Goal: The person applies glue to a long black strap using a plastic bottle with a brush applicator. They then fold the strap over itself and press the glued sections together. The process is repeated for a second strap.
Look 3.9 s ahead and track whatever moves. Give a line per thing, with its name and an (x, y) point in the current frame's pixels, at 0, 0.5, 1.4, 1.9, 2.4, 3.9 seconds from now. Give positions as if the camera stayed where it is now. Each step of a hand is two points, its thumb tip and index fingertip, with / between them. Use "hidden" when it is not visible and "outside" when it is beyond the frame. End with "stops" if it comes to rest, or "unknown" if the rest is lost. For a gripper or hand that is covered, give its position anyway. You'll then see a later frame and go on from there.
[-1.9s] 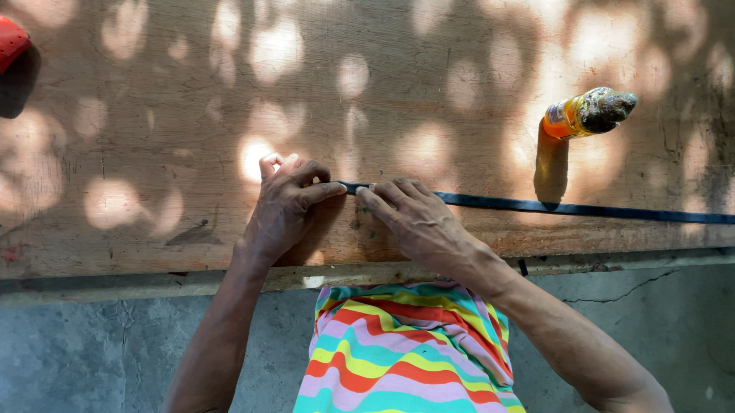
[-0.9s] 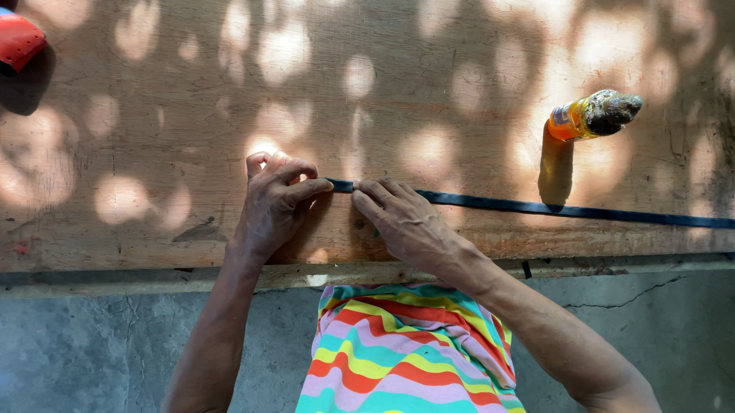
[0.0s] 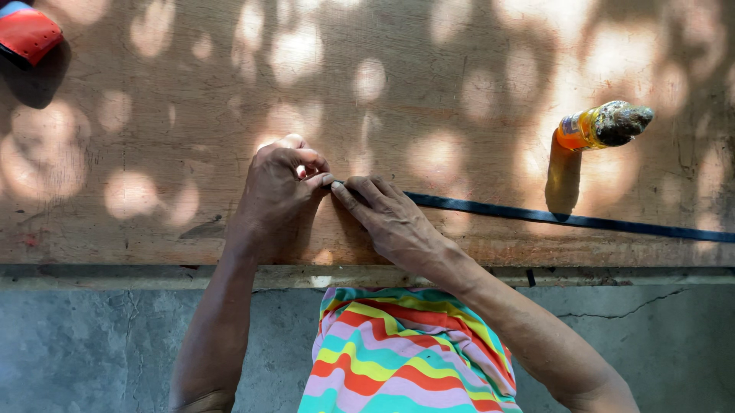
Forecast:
orange plastic glue bottle: (601, 126) (601, 126) (432, 161) (319, 177) (377, 193) (428, 218)
left hand: (333, 178)/(328, 174) (328, 171)/(322, 167) (427, 256)/(427, 218) (424, 268)/(429, 246) (435, 273)/(435, 242) (325, 211)/(317, 210)
right hand: (374, 222)/(336, 181) (366, 229)/(347, 186) (422, 190)/(447, 135) (330, 200)/(327, 149) (379, 218)/(379, 169) (403, 236)/(432, 205)

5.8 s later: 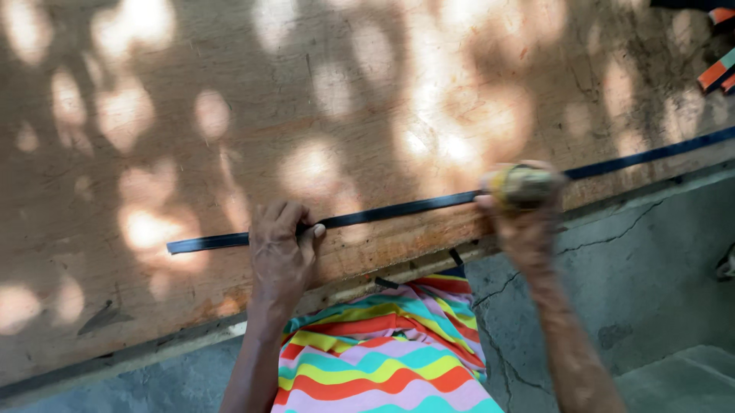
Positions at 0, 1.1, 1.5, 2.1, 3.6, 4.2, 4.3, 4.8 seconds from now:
orange plastic glue bottle: (523, 187) (593, 172) (369, 214) (460, 203) (563, 181) (602, 189) (611, 176) (390, 217)
long black strap: (448, 201) (432, 203) (440, 206) (394, 208) (404, 206) (421, 205) (419, 200) (447, 203)
left hand: (320, 228)/(309, 225) (315, 230)/(313, 230) (337, 218)/(330, 205) (339, 220)/(332, 218) (281, 227)/(276, 217) (355, 210)/(342, 209) (353, 210)/(342, 210) (337, 218)/(328, 206)
right hand: (495, 194)/(526, 167) (542, 185)/(624, 156) (366, 226)/(390, 189) (432, 214)/(469, 183) (513, 188)/(569, 161) (544, 196)/(608, 169) (557, 189)/(623, 163) (383, 228)/(407, 189)

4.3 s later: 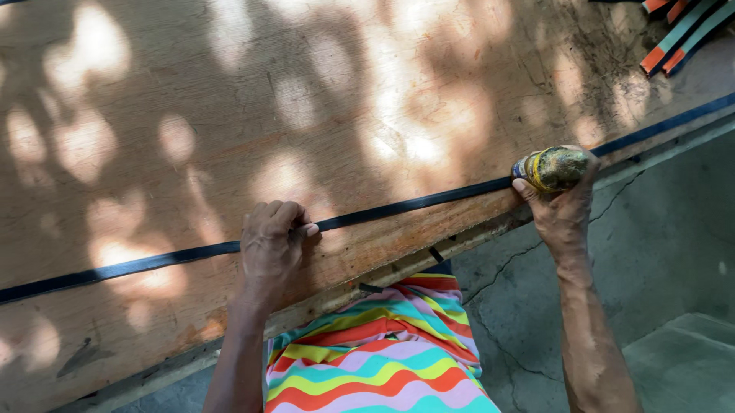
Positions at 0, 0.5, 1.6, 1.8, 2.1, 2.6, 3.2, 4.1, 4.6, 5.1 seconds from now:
orange plastic glue bottle: (552, 169) (344, 234) (547, 164) (496, 177) (363, 230) (524, 168) (564, 161) (594, 142) stops
long black strap: (373, 213) (399, 213) (344, 228) (308, 232) (234, 265) (178, 302) (226, 272) (212, 296) (291, 299) (322, 73)
left hand: (314, 230)/(303, 231) (299, 240)/(288, 230) (322, 238)/(308, 239) (275, 240)/(264, 236) (320, 238)/(309, 230) (276, 249)/(267, 242) (332, 235)/(319, 237) (333, 266)/(324, 242) (162, 232)/(146, 210) (169, 207)/(145, 182)
right hand: (510, 186)/(566, 155) (343, 244)/(360, 204) (502, 173)/(558, 146) (455, 187)/(501, 155) (355, 237)/(377, 203) (483, 176)/(540, 146) (515, 170)/(587, 147) (477, 196)/(481, 184) (574, 211)/(562, 199) (659, 10)/(662, 5)

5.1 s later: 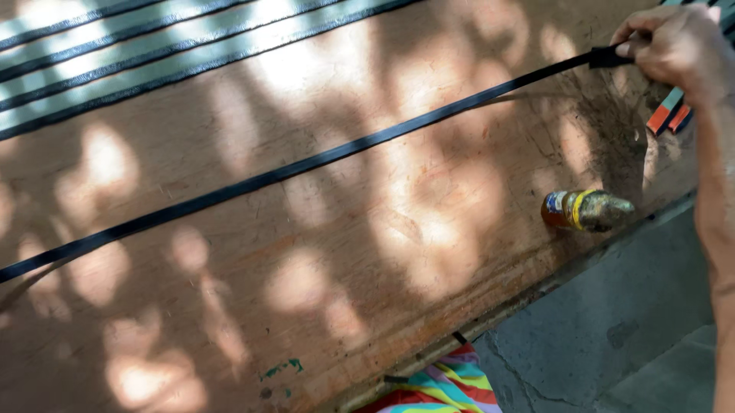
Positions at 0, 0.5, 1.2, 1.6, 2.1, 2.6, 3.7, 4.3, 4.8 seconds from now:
orange plastic glue bottle: (585, 211) (585, 211) (585, 211) (585, 211) (585, 211) (585, 211) (436, 193) (434, 200) (434, 200)
long black strap: (310, 163) (306, 132) (308, 240) stops
grey and black strap with orange tip: (218, 55) (218, 55) (269, 89) (237, 94) (216, 334) (120, 404) (153, 371) (176, 367) (184, 368)
left hand: (177, 300)/(153, 283) (176, 280)/(142, 260) (166, 311)/(108, 297) (177, 323)/(114, 312) (256, 260)/(238, 239) (212, 316)/(196, 302) (411, 291)/(410, 270) (414, 286)/(420, 276) (421, 286)/(425, 270)
right hand: (621, 52)/(622, 47) (598, 16)/(600, 9) (471, 96)/(477, 78) (385, 226)/(378, 189) outside (392, 343)/(395, 299) (411, 214)/(469, 157) (457, 263)/(455, 249) (439, 263)/(435, 256)

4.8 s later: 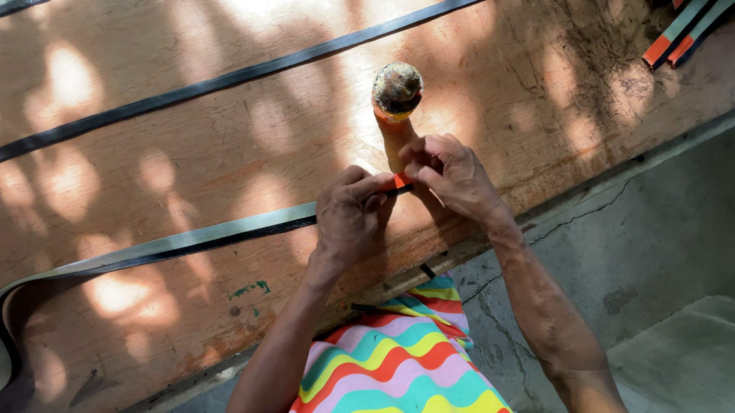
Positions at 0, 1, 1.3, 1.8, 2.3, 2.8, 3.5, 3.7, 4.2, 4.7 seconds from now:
grey and black strap with orange tip: (161, 249) (176, 239) (179, 240) (180, 239) (177, 245) (167, 235) (162, 239) (161, 239) (141, 242) (127, 245)
left hand: (389, 193)/(392, 176) (389, 206)/(401, 192) (385, 207)/(401, 191) (383, 207)/(400, 191) (383, 208)/(400, 190) (372, 206)/(385, 194) (358, 207)/(376, 193) (353, 211)/(375, 194) (342, 216)/(353, 201) (332, 215)/(351, 201)
right hand: (407, 171)/(405, 164) (411, 178)/(410, 173) (412, 178)/(411, 172) (413, 179)/(410, 173) (412, 184)/(406, 168) (433, 198)/(413, 180) (422, 200)/(403, 183) (422, 207)/(398, 189) (417, 212)/(387, 194) (405, 212)/(381, 195)

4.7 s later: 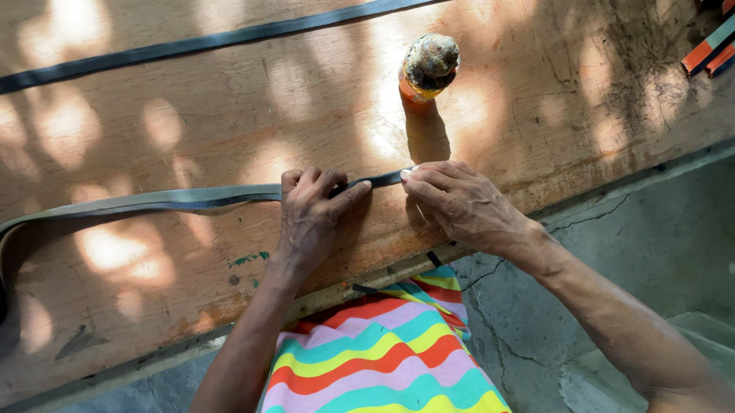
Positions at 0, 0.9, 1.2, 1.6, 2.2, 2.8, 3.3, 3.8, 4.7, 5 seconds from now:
grey and black strap with orange tip: (132, 204) (106, 206) (93, 208) (73, 210) (50, 212) (27, 219) (5, 239) outside outside outside
left hand: (347, 198)/(369, 185) (333, 203)/(344, 189) (331, 203)/(342, 189) (324, 202)/(325, 193) (319, 203)/(321, 196) (308, 209)/(314, 196) (282, 214)/(292, 202) (281, 217)/(292, 206) (250, 221)/(267, 211) (240, 226)/(247, 213)
right hand: (424, 202)/(402, 182) (409, 207)/(388, 192) (401, 206)/(375, 185) (391, 215)/(359, 183) (396, 209)/(362, 186) (365, 219)/(331, 190) (368, 219)/(343, 203) (360, 222)/(315, 198) (348, 227)/(299, 205) (319, 236)/(286, 209)

